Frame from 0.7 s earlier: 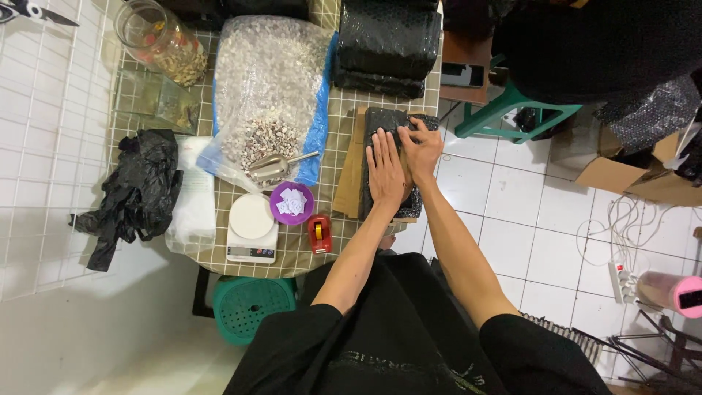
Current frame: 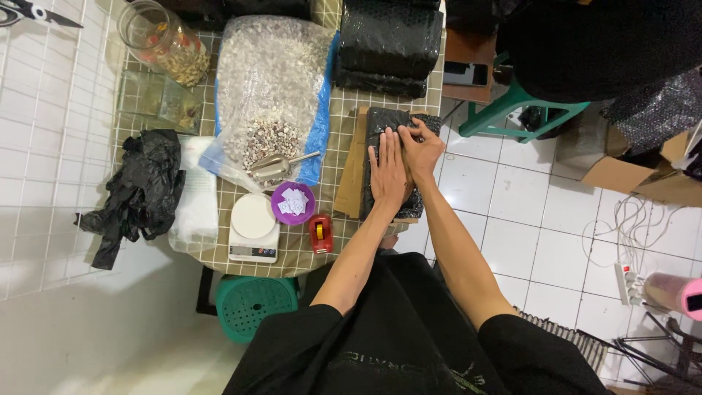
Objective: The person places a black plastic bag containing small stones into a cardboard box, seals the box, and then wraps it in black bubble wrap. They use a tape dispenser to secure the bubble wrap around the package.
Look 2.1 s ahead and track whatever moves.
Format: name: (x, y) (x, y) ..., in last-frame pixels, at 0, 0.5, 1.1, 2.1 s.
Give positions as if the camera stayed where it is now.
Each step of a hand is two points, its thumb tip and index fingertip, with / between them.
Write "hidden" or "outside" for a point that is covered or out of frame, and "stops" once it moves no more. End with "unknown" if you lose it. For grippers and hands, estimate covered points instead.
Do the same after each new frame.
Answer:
right hand: (401, 127)/(406, 128) (400, 127)/(398, 122) (401, 156)/(399, 124) (411, 152)/(401, 121)

